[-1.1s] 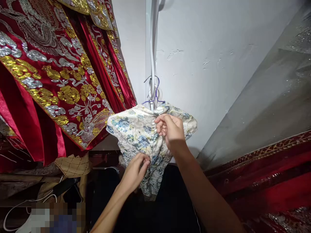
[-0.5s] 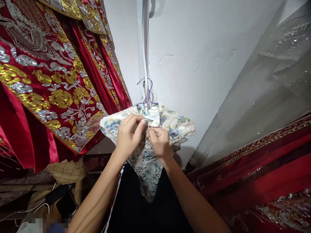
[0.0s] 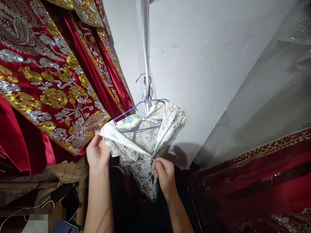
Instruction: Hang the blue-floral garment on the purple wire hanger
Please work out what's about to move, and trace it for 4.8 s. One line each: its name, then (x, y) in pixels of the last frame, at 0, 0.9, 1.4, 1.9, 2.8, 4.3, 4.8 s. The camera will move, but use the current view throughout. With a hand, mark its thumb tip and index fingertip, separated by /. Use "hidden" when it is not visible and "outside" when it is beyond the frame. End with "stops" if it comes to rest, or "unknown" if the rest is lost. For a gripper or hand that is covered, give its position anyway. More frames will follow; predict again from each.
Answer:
blue-floral garment: (145, 148) (157, 166) (160, 187) (146, 159) (140, 155) (151, 186) (112, 196)
purple wire hanger: (143, 113) (143, 113) (143, 113) (143, 113) (143, 113) (147, 146) (131, 144)
left hand: (99, 131)/(102, 129) (164, 169)/(169, 172) (156, 188)/(151, 186) (119, 145)/(117, 151) (121, 120)/(129, 113) (155, 135)/(147, 150) (115, 108)/(134, 126)
right hand: (156, 161)/(155, 171) (172, 158)/(155, 157) (171, 159)/(172, 157) (166, 128)/(164, 129) (161, 145)/(156, 142) (160, 187)/(162, 186) (156, 146)/(154, 121)

